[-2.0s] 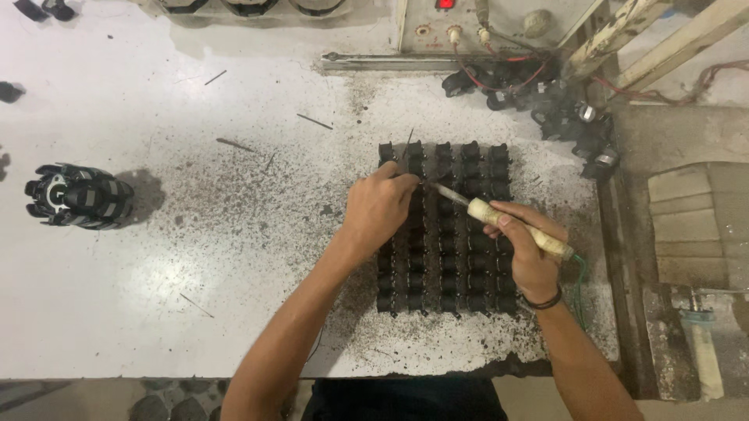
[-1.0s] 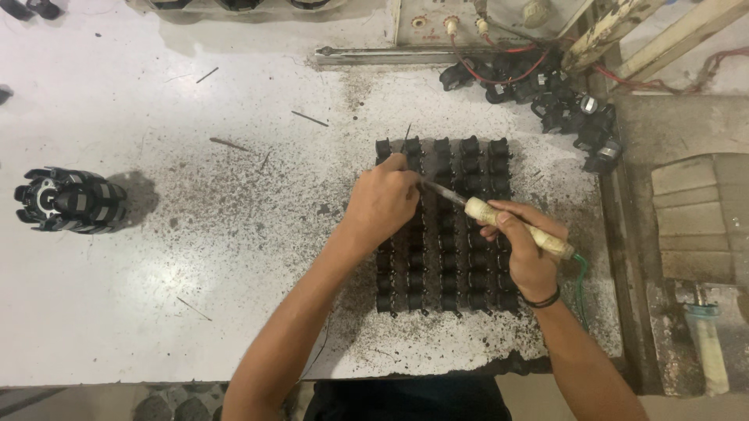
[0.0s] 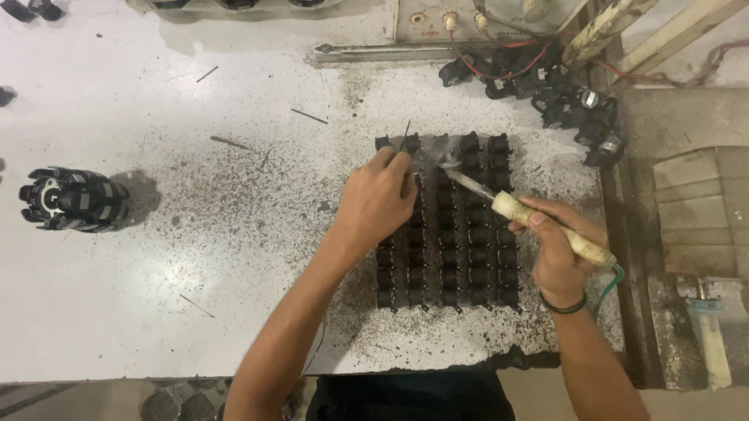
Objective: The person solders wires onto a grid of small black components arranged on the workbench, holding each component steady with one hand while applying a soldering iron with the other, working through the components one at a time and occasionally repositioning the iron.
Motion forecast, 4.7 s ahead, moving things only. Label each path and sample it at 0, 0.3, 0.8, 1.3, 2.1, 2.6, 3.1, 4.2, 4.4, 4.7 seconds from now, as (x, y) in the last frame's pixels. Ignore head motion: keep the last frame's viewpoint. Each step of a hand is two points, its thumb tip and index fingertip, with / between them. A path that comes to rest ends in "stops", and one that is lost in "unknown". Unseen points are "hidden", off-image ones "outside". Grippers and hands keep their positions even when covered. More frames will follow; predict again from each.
cream-handled soldering iron: (517, 212) (496, 230) (495, 227) (499, 230) (506, 249) (495, 254) (494, 253) (505, 235) (495, 232) (486, 233)
thin solder wire: (414, 171) (418, 195) (419, 191) (421, 194) (412, 199) (420, 213) (421, 213) (419, 188) stops
left hand: (406, 179)/(406, 172) (405, 197)/(413, 192) (415, 195)/(420, 194) (409, 201)/(415, 199) (402, 202)/(404, 196) (409, 218)/(415, 212) (411, 221)/(417, 219) (406, 198)/(410, 191) (408, 196)/(414, 190) (413, 196)/(415, 192)
right hand: (529, 214)/(519, 199) (511, 232)/(501, 218) (513, 228)/(498, 217) (511, 234)/(501, 221) (528, 248)/(520, 233) (513, 257)/(503, 242) (514, 256)/(503, 243) (528, 236)/(517, 221) (512, 234)/(501, 220) (494, 237)/(489, 223)

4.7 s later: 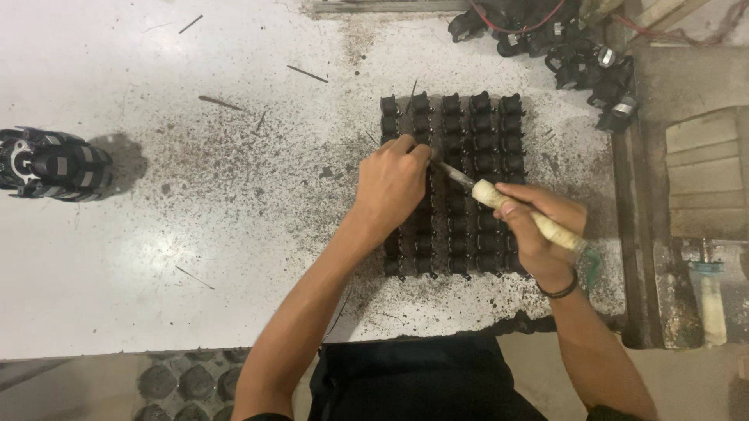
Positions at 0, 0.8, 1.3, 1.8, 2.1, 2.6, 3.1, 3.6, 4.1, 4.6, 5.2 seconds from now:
cream-handled soldering iron: (497, 199) (509, 239) (511, 237) (508, 243) (513, 239) (516, 265) (509, 262) (509, 261) (502, 274) (506, 268) (508, 294)
thin solder wire: (429, 157) (428, 200) (432, 198) (429, 199) (431, 197) (425, 215) (428, 219) (431, 220) (428, 219) (427, 217) (428, 243)
left hand: (420, 161)/(423, 157) (417, 209)/(424, 196) (417, 205)/(425, 198) (416, 210)/(424, 201) (416, 207)/(424, 200) (408, 222)/(415, 210) (417, 230)/(425, 216) (412, 230)/(423, 218) (411, 232)/(419, 220) (408, 232)/(420, 217) (411, 257)/(419, 240)
right hand: (506, 203)/(501, 188) (529, 242)/(516, 226) (533, 237)/(518, 226) (533, 245)/(520, 229) (529, 244)/(516, 228) (542, 266)/(531, 252) (531, 265)/(518, 250) (531, 264)/(517, 250) (522, 275)/(512, 259) (523, 275)/(512, 257) (528, 299)/(517, 278)

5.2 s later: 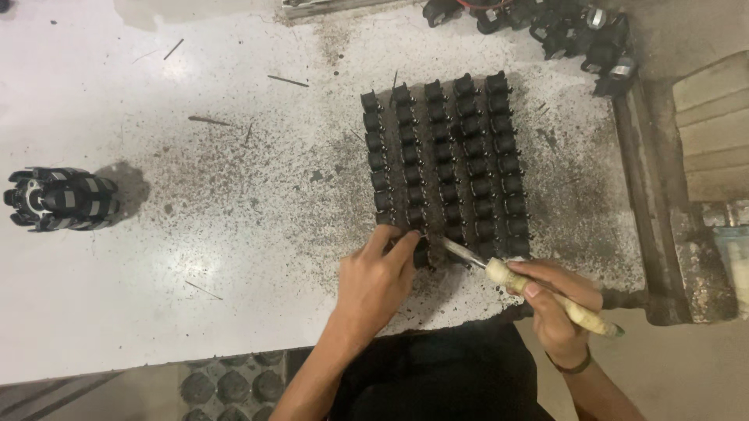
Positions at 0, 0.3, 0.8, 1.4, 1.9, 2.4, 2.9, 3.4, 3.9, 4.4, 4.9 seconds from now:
cream-handled soldering iron: (513, 280) (505, 278) (502, 283) (506, 281) (547, 272) (511, 304) (503, 312) (509, 310) (506, 309) outside outside
thin solder wire: (421, 236) (423, 236) (419, 235) (421, 236) (412, 237) (426, 259) (425, 257) (424, 259) (426, 255) (570, 351) (567, 357)
left hand: (406, 252)/(412, 234) (413, 245)/(417, 234) (411, 244)/(417, 233) (406, 249)/(417, 234) (405, 246)/(403, 239) (414, 275)/(421, 256) (415, 271)/(421, 255) (413, 271)/(419, 256) (416, 270)/(420, 253) (534, 344)/(553, 334) (544, 358)/(565, 354)
right hand: (534, 283)/(520, 263) (523, 279)/(510, 262) (522, 285)/(511, 267) (530, 285)/(518, 264) (565, 275)/(555, 259) (531, 310)/(515, 289) (525, 317)/(511, 295) (533, 315)/(521, 291) (533, 316)/(521, 296) outside outside

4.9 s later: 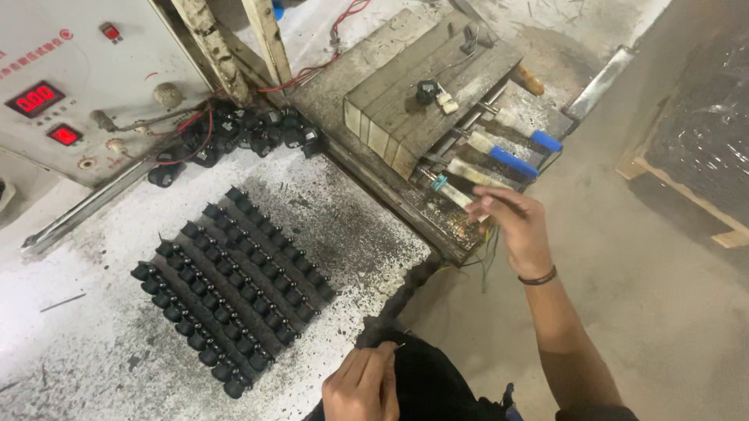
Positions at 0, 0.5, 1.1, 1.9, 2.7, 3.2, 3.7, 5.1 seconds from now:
blue-handled soldering iron with yellow cord: (483, 145) (497, 149) (439, 277) (363, 316) (302, 417) hidden hidden (258, 202)
thin solder wire: (398, 346) (402, 353) (395, 325) hidden hidden hidden hidden (177, 225)
left hand: (387, 360)/(392, 346) (401, 356)/(397, 352) (389, 333)/(390, 326) (397, 332)/(400, 329) (305, 393)/(312, 390) unknown
right hand: (487, 197)/(478, 186) (502, 152)/(515, 142) (444, 299)/(457, 280) (543, 281)/(541, 279) (553, 250)/(557, 249) (521, 260)/(527, 257) (523, 274)/(515, 271) (236, 196)/(222, 179)

